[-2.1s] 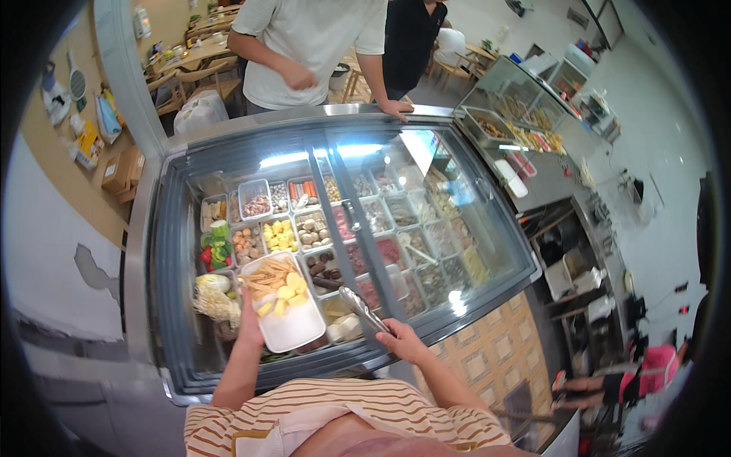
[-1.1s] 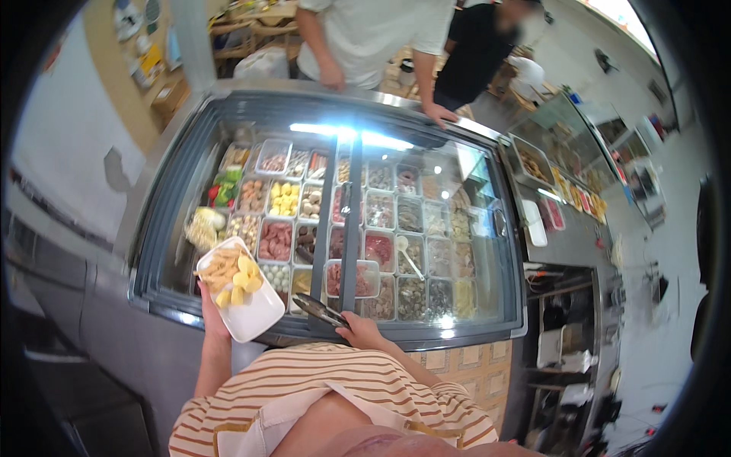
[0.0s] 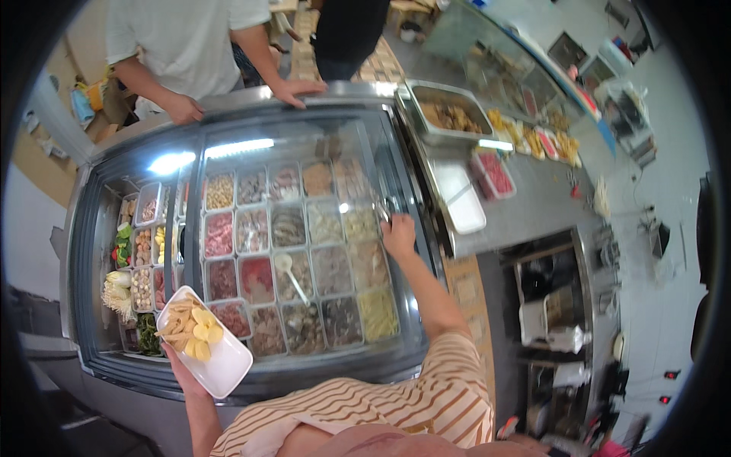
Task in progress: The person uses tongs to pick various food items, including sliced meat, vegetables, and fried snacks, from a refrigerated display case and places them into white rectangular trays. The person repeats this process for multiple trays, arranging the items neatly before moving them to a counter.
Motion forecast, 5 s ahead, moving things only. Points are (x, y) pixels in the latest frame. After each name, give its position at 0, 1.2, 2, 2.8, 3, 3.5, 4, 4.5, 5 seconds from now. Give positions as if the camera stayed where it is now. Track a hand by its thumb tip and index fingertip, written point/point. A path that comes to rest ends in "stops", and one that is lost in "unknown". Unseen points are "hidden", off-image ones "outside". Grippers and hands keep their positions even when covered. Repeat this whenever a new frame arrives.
white rectangular food tray: (204, 343) (192, 362) (234, 374) (265, 402) (273, 408) (271, 405) (272, 403) (277, 359) (274, 299)
metal tongs: (383, 213) (190, 243) (304, 297) (307, 324) (312, 324) (319, 324) (330, 334) (365, 291) (346, 290)
sliding glass display case door: (299, 242) (183, 291) (151, 301) stops
left hand: (166, 339)/(184, 316) (156, 365)/(171, 347) (198, 386)/(210, 366) unknown
right hand: (382, 227)/(390, 223) (204, 260)/(212, 253) (319, 318)/(325, 303) (324, 331)/(329, 323) (321, 330)/(327, 323) (337, 335)/(338, 318) (346, 342)/(347, 325) (385, 302)/(388, 292) (367, 294)/(369, 289)

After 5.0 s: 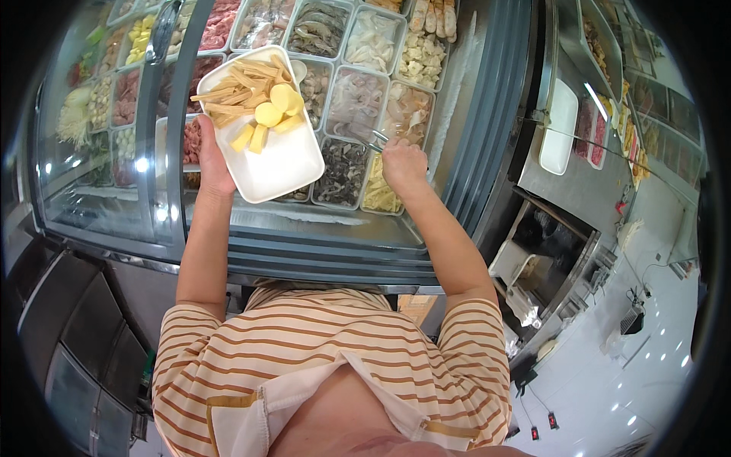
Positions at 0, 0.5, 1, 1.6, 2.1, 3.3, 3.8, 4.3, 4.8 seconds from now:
white rectangular food tray: (260, 125) (269, 121) (268, 120) (267, 120) (307, 98) (278, 105) (274, 107) (288, 100) (298, 98)
metal tongs: (369, 136) (364, 128) (361, 129) (370, 141) (358, 149) (359, 115) (357, 135) (361, 147) (339, 149)
pale raw squid piece: hidden hidden (346, 121) (343, 122) (319, 122) (294, 123) (290, 124) (299, 119) (321, 111)
pale raw squid piece: hidden hidden hidden hidden hidden hidden (339, 122) (317, 112) (301, 123)
left hand: (202, 115)/(243, 98) (217, 105)/(251, 95) unknown
right hand: (394, 155)/(398, 148) (379, 145)/(388, 134) (376, 147)/(381, 141) (393, 162)/(394, 161) (399, 185)/(405, 164) (371, 136)/(376, 130) (378, 155)/(379, 155) (394, 182)/(400, 159) (380, 179)/(382, 157)

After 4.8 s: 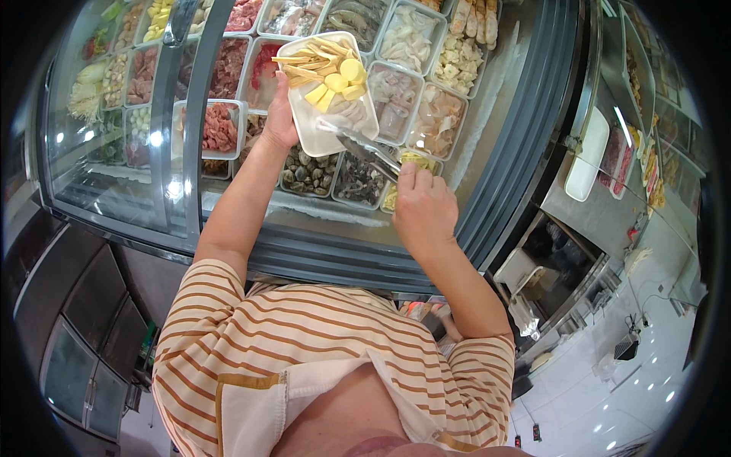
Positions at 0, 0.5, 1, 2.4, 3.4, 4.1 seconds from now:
white rectangular food tray: (328, 94) (317, 95) (317, 96) (311, 102) stops
metal tongs: (370, 155) (383, 150) (377, 140) (433, 110) (406, 121) (414, 120)
pale raw squid piece: (352, 110) (335, 111) stops
pale raw squid piece: (332, 123) (320, 127) (320, 128) (314, 133) stops
pale raw squid piece: hidden hidden hidden (405, 78) (324, 132) (323, 131)
left hand: (279, 71)/(318, 66) (271, 73)/(307, 67) (272, 73)/(309, 67) (268, 81)/(304, 74) stops
right hand: (409, 190)/(414, 168) (416, 180)/(421, 160) (412, 174)/(417, 149) (454, 148)/(463, 139) (427, 153)/(431, 140) (423, 156)/(426, 159)

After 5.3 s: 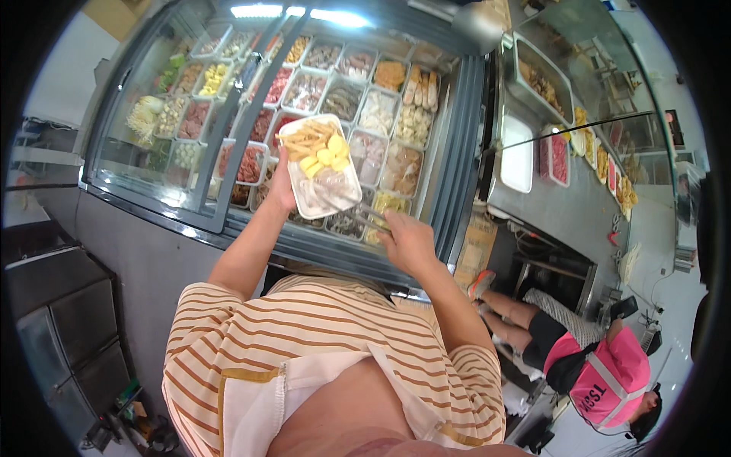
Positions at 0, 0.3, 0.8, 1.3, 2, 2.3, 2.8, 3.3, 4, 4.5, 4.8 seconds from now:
white rectangular food tray: (320, 167) (326, 182) (332, 186) (338, 191) (318, 175) (306, 146) (328, 102) (351, 112) (396, 205) (372, 189) (358, 180)
metal tongs: (358, 211) (351, 225) (368, 229) (381, 243) (370, 221) (393, 219) (367, 187) (380, 211) (398, 302) (382, 304) (371, 293)
left hand: (283, 145)/(316, 144) (286, 160)/(325, 156) (294, 162)/(329, 157) (301, 163)/(335, 162) (286, 141)/(319, 145) (269, 115)/(306, 116) (280, 68)/(326, 67) (299, 69)/(345, 72) (343, 163)/(389, 161) unknown
right hand: (382, 236)/(386, 215) (379, 238)/(382, 225) (395, 246)/(394, 231) (402, 263)/(405, 246) (364, 260)/(372, 251) (382, 252)/(374, 256) (347, 235)/(350, 221) (357, 257)/(363, 246) (379, 340)/(392, 326) (369, 342)/(383, 323) (359, 334)/(374, 315)

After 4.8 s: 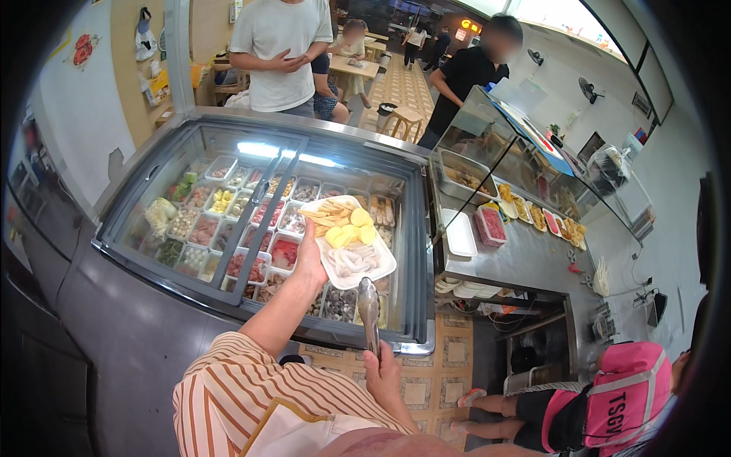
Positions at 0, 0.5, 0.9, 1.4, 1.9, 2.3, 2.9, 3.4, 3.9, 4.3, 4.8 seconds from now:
white rectangular food tray: (348, 241) (360, 248) (410, 290) (450, 361) (497, 416) (554, 430) (586, 435) (587, 432) (587, 427) (583, 438) (584, 437)
metal tongs: (369, 318) (427, 318) (466, 350) (465, 423) (511, 454) outside outside outside outside outside outside
dried instant noodle block: hidden hidden hidden hidden hidden hidden hidden hidden hidden (553, 378) (639, 421)
left hand: (309, 218)/(335, 215) (324, 219)/(350, 220) (393, 250)/(414, 263) (458, 321)/(468, 341) (513, 386)/(512, 402) (559, 406)/(550, 422) (537, 377)/(534, 378) (516, 370)/(513, 369) (512, 368)/(509, 369) (514, 362)/(510, 364) (581, 431)/(579, 431)
right hand: (366, 352)/(375, 341) (397, 346)/(399, 340) (425, 355)/(418, 357) (437, 409)/(437, 408) (486, 448)/(489, 449) (529, 455)/(532, 456) outside outside (567, 456)/outside outside outside

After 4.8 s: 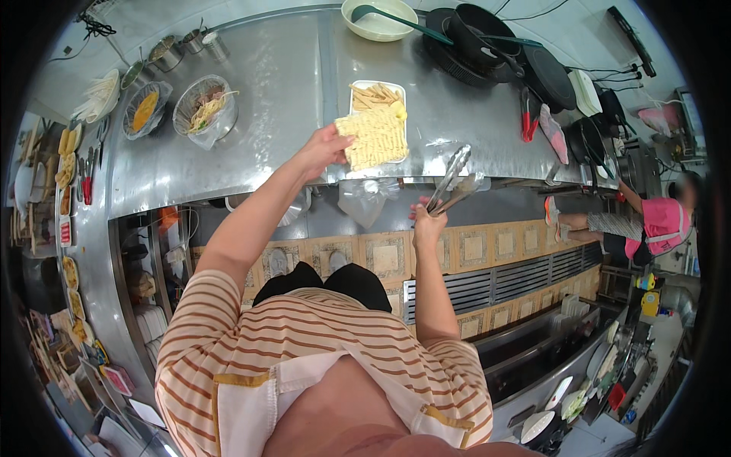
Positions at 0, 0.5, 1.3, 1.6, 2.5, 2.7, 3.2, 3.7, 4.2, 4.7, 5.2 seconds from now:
white rectangular food tray: (378, 120) (386, 122) (229, 295) (229, 295) hidden hidden hidden hidden hidden hidden hidden
metal tongs: (450, 185) (445, 145) (416, 154) (271, 199) (134, 307) (140, 319) (124, 332) (109, 308) (112, 353) (220, 428) (224, 411)
dried instant noodle block: (372, 137) (386, 133) (246, 304) (246, 304) hidden hidden hidden hidden hidden hidden hidden
left hand: (354, 138)/(357, 131) (370, 132)/(360, 132) (329, 213)/(326, 201) (294, 243)/(299, 232) (153, 317)/(144, 310) (159, 323)/(152, 318) (158, 392)/(161, 388) (152, 396)/(153, 392) outside outside outside
right hand: (418, 205)/(424, 199) (407, 156)/(413, 158) (398, 195)/(408, 182) (275, 238)/(281, 214) (164, 320)/(154, 312) (164, 331)/(157, 325) (140, 336)/(134, 326) (120, 312)/(119, 294) (128, 355)/(120, 347) (217, 426)/(217, 421) (238, 413)/(237, 410)

